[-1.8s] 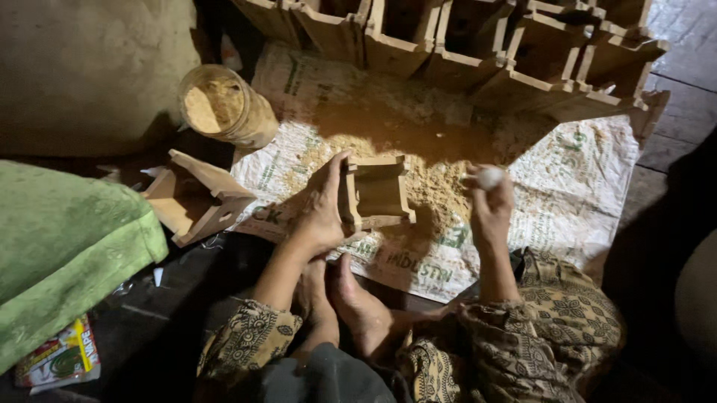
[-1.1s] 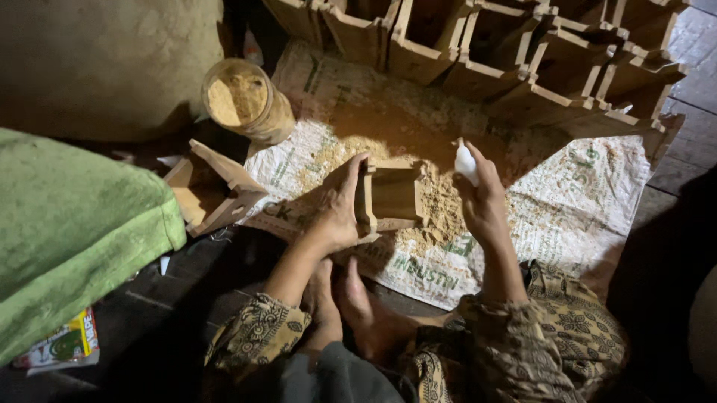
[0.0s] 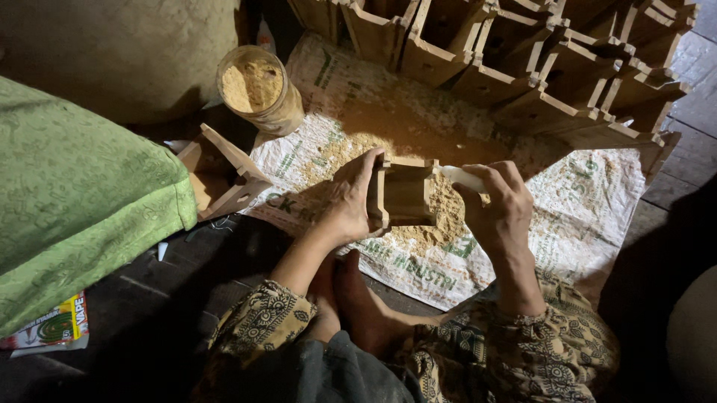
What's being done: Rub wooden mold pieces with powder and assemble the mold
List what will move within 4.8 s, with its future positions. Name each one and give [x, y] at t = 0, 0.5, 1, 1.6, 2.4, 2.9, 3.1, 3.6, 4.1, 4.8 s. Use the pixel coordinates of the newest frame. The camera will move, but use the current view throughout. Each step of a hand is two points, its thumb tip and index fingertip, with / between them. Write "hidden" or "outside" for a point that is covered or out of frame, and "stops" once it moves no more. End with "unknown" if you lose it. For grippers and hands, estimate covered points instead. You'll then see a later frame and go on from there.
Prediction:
small white glue bottle: [466, 179] [466, 180] [449, 172] [416, 174] [475, 224] [468, 230] [466, 229] [449, 226] [420, 229] [556, 215]
left hand: [375, 227]/[377, 150] [378, 227]/[379, 145] [371, 224]/[377, 154] [390, 225]/[388, 153] [379, 223]/[381, 157] [375, 230]/[376, 150] [376, 229]/[377, 148] [373, 228]/[380, 151] [366, 213]/[382, 145] [379, 227]/[377, 152]
right hand: [458, 181]/[466, 168] [459, 180]/[466, 170] [442, 177]/[449, 158] [415, 181]/[419, 168] [463, 227]/[471, 212] [462, 234]/[467, 222] [463, 233]/[466, 222] [447, 231]/[452, 220] [417, 231]/[419, 223] [561, 212]/[556, 215]

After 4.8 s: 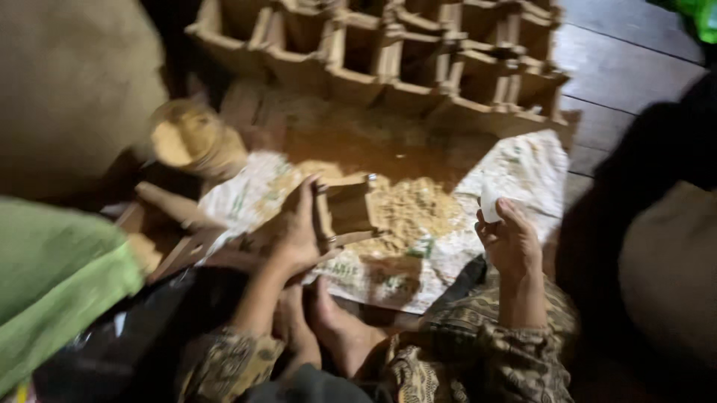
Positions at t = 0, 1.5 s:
small white glue bottle: [491, 201] outside
right hand: [494, 199]/[492, 202] outside

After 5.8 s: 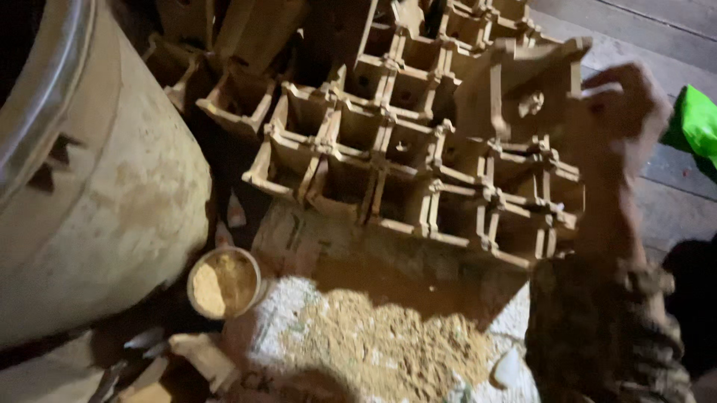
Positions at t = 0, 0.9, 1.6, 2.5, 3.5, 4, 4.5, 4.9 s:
wooden box mold: [524, 98] [371, 376] [353, 374] [353, 366] [357, 354] stops
right hand: [593, 103]/[591, 88] [416, 376]/[413, 370] [456, 364]/[462, 325] [448, 356]/[441, 339] [413, 364]/[417, 366] [397, 384]/[408, 361] [400, 390]/[404, 371] [399, 392]/[408, 370]

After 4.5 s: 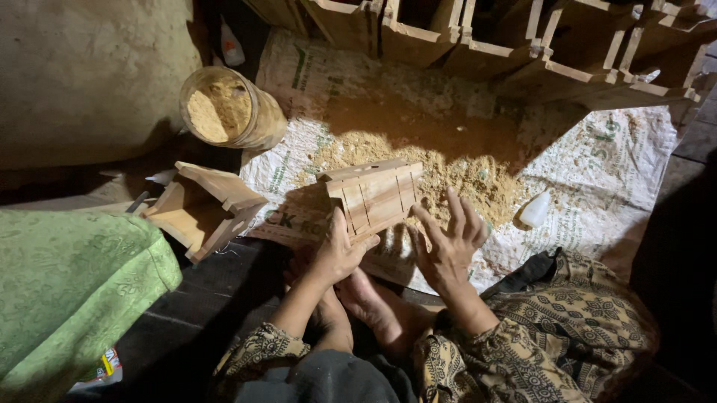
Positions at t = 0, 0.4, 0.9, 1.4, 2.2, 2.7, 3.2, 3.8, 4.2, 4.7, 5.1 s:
left hand: [375, 247]/[344, 213] [368, 244]/[348, 215] [372, 246]/[350, 215] [373, 239]/[338, 199] [373, 236]/[337, 199] [378, 238]/[339, 198] [374, 236]/[341, 195] [372, 238]/[344, 196] [368, 234]/[345, 195] [364, 236]/[348, 193] [363, 238]/[349, 193]
right hand: [411, 224]/[417, 205] [410, 224]/[420, 204] [397, 236]/[403, 211] [456, 204]/[453, 210] [406, 221]/[411, 203] [396, 231]/[402, 209] [386, 240]/[385, 219] [455, 209]/[458, 212] [395, 208]/[402, 214] [372, 240]/[377, 215] [366, 250]/[362, 227]

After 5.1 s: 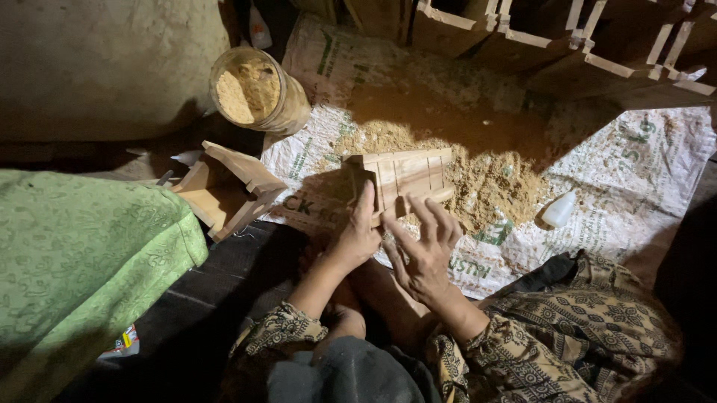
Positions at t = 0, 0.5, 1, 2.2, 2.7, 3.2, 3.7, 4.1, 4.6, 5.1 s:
left hand: [381, 228]/[371, 182] [398, 225]/[374, 182] [389, 228]/[380, 185] [397, 226]/[384, 186] [386, 237]/[389, 183] [386, 224]/[391, 187] [376, 230]/[387, 191] [380, 223]/[383, 189] stops
right hand: [387, 239]/[385, 216] [475, 206]/[474, 203] [405, 208]/[402, 211] [463, 190]/[466, 199] [387, 230]/[390, 215] [393, 239]/[393, 217] [379, 253]/[375, 231] [402, 242]/[405, 224] [405, 231]/[412, 204] [419, 226]/[428, 204]

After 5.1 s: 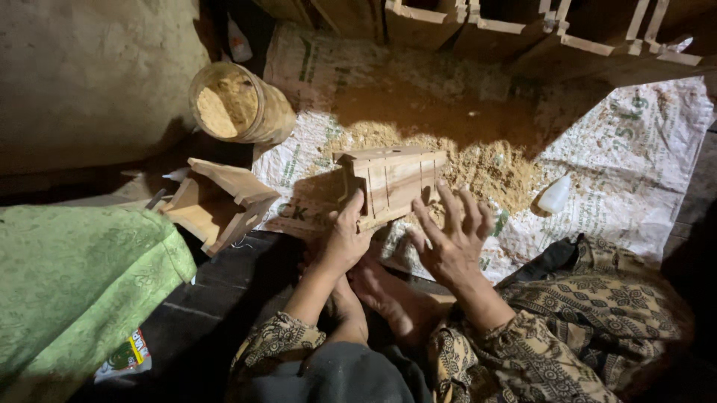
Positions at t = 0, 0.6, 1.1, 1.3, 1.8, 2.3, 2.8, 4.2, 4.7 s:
left hand: [376, 224]/[370, 191] [376, 226]/[362, 191] [369, 228]/[360, 188] [375, 223]/[360, 185] [374, 222]/[366, 188] [367, 230]/[369, 187] [365, 230]/[363, 190] [369, 221]/[362, 185] [360, 228]/[357, 185]
right hand: [408, 223]/[415, 200] [428, 211]/[435, 192] [438, 210]/[450, 188] [415, 217]/[421, 195] [391, 236]/[390, 210] [373, 247]/[367, 220] [405, 233]/[401, 221] [402, 230]/[398, 217] [476, 212]/[474, 209]

